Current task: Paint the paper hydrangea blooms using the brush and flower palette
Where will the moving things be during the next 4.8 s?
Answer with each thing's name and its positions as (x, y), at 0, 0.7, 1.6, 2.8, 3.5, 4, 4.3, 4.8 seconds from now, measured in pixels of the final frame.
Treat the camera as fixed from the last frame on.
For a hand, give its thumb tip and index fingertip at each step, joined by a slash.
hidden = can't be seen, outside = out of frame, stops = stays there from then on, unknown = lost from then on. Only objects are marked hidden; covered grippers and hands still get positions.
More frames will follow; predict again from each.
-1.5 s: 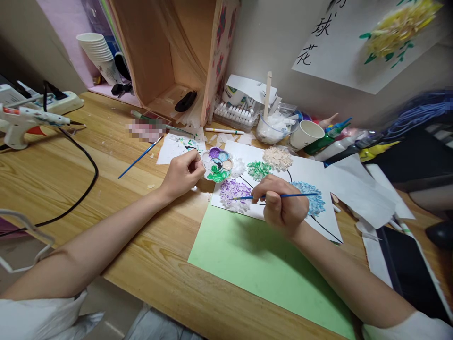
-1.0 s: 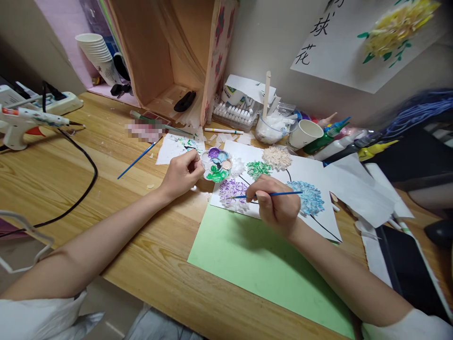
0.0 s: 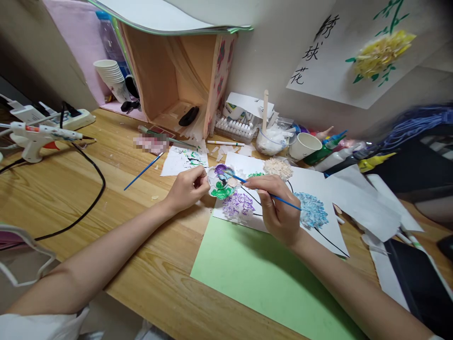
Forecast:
blue-handled paintbrush: (262, 191) (269, 210) (265, 209) (265, 207) (264, 198) (314, 212) (284, 223) (273, 219)
flower-shaped paint palette: (222, 181) (219, 177) (220, 177) (220, 177) (218, 177) (218, 176) (225, 184) (229, 189)
left hand: (204, 181)/(201, 186) (202, 177)/(199, 182) (203, 177)/(199, 182) (202, 177)/(199, 182) (202, 176)/(199, 182) (203, 174)/(198, 181) (207, 181)/(204, 188) (212, 186)/(208, 193)
right hand: (256, 192)/(243, 188) (267, 208)/(254, 217) (262, 208)/(251, 216) (263, 205)/(251, 213) (266, 192)/(254, 205) (320, 218)/(303, 209) (287, 229)/(278, 222) (274, 226)/(265, 214)

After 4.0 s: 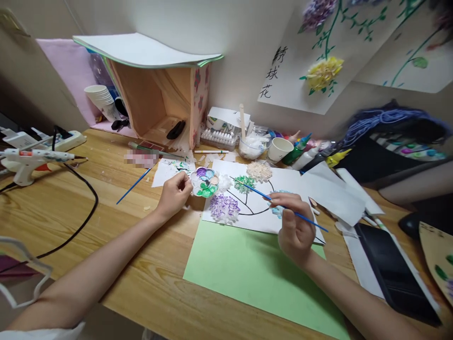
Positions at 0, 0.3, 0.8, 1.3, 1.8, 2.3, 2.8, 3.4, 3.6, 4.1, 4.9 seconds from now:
blue-handled paintbrush: (280, 205) (260, 218) (251, 216) (252, 213) (272, 215) (266, 214) (265, 212) (262, 214) (262, 213) (267, 213) (271, 212)
flower-shaped paint palette: (205, 182) (211, 189) (215, 193) (214, 193) (195, 175) (195, 174) (196, 175) stops
left hand: (191, 182)/(187, 189) (195, 188)/(192, 195) (199, 192)/(196, 199) (199, 192)/(195, 198) (182, 177)/(178, 184) (182, 179)/(180, 184) (182, 178)/(181, 184) stops
right hand: (285, 209)/(272, 203) (263, 223)/(253, 217) (253, 221)/(243, 211) (260, 221)/(248, 211) (281, 211)/(274, 216) (273, 209)/(268, 214) (274, 206)/(269, 212) (271, 209)/(264, 214) (271, 210)/(265, 214) (275, 207)/(269, 213) (275, 209)/(267, 213)

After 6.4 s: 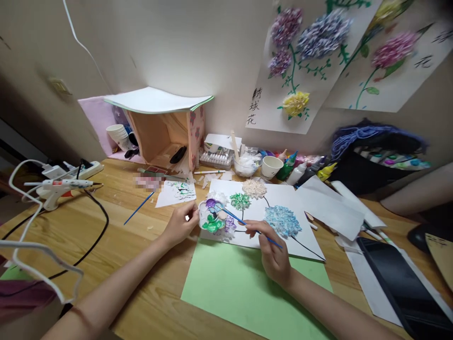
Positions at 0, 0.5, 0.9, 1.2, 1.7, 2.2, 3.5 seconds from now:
blue-handled paintbrush: (249, 228) (262, 227) (260, 226) (259, 226) (260, 228) (259, 233) (267, 234)
flower-shaped paint palette: (212, 215) (195, 197) stops
left hand: (197, 211)/(194, 219) (183, 198)/(180, 206) stops
right hand: (259, 236)/(246, 230) (268, 228)/(260, 228) (266, 222)/(260, 224) (264, 223)/(259, 225) (266, 225)/(261, 229) (266, 231)/(259, 235) (274, 229)/(268, 237)

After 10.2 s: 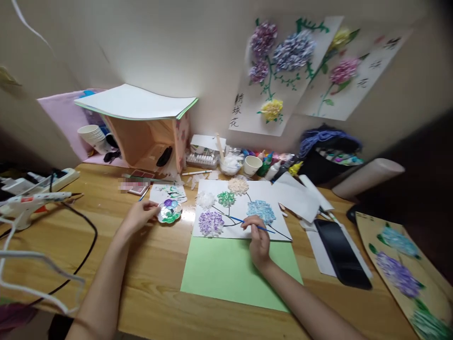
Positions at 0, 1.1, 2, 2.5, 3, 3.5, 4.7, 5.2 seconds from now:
blue-handled paintbrush: (251, 225) (263, 221) (249, 225) (249, 225) (261, 227) (246, 235) (254, 224) (256, 223)
flower-shaped paint palette: (169, 211) (216, 211) (219, 220) (218, 219) (200, 201) (197, 198) (202, 201) (203, 202)
left hand: (165, 210)/(161, 208) (211, 210)/(205, 206) (214, 213)/(213, 210) (213, 212)/(212, 210) (193, 199)/(190, 197) (189, 197)/(188, 195) (194, 199)/(192, 197) (196, 200)/(193, 198)
right hand: (253, 225)/(243, 229) (264, 222)/(263, 220) (252, 228)/(242, 225) (253, 229)/(244, 226) (261, 226)/(258, 226) (247, 235)/(242, 234) (259, 220)/(256, 224) (259, 220)/(256, 224)

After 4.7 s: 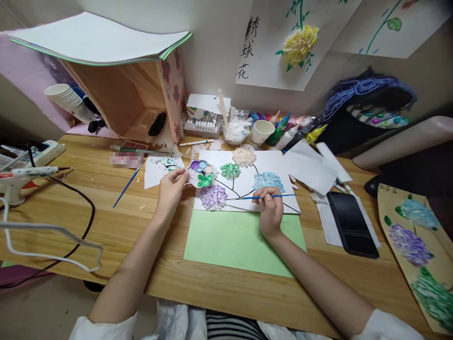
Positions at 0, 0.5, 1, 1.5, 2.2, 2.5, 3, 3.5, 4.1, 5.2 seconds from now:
blue-handled paintbrush: (260, 197) (262, 197) (261, 198) (249, 200) (261, 196) (260, 195) (262, 197) (260, 196) (262, 198) (253, 202)
flower-shaped paint palette: (201, 174) (202, 175) (209, 179) (216, 187) (203, 176) (203, 177) (203, 177) (204, 177) (205, 178) (217, 189)
left hand: (192, 172)/(189, 170) (194, 173)/(191, 171) (201, 177)/(197, 175) (211, 182)/(208, 181) (194, 175)/(192, 172) (194, 175)/(192, 172) (195, 175)/(192, 173) (195, 176)/(192, 173) (196, 175)/(193, 173) (213, 183)/(209, 181)
right hand: (266, 193)/(262, 198) (267, 193)/(262, 197) (262, 199)/(254, 196) (249, 202)/(241, 198) (267, 191)/(263, 197) (264, 190)/(258, 196) (265, 193)/(258, 198) (262, 192)/(254, 197) (265, 194)/(256, 199) (252, 203)/(242, 198)

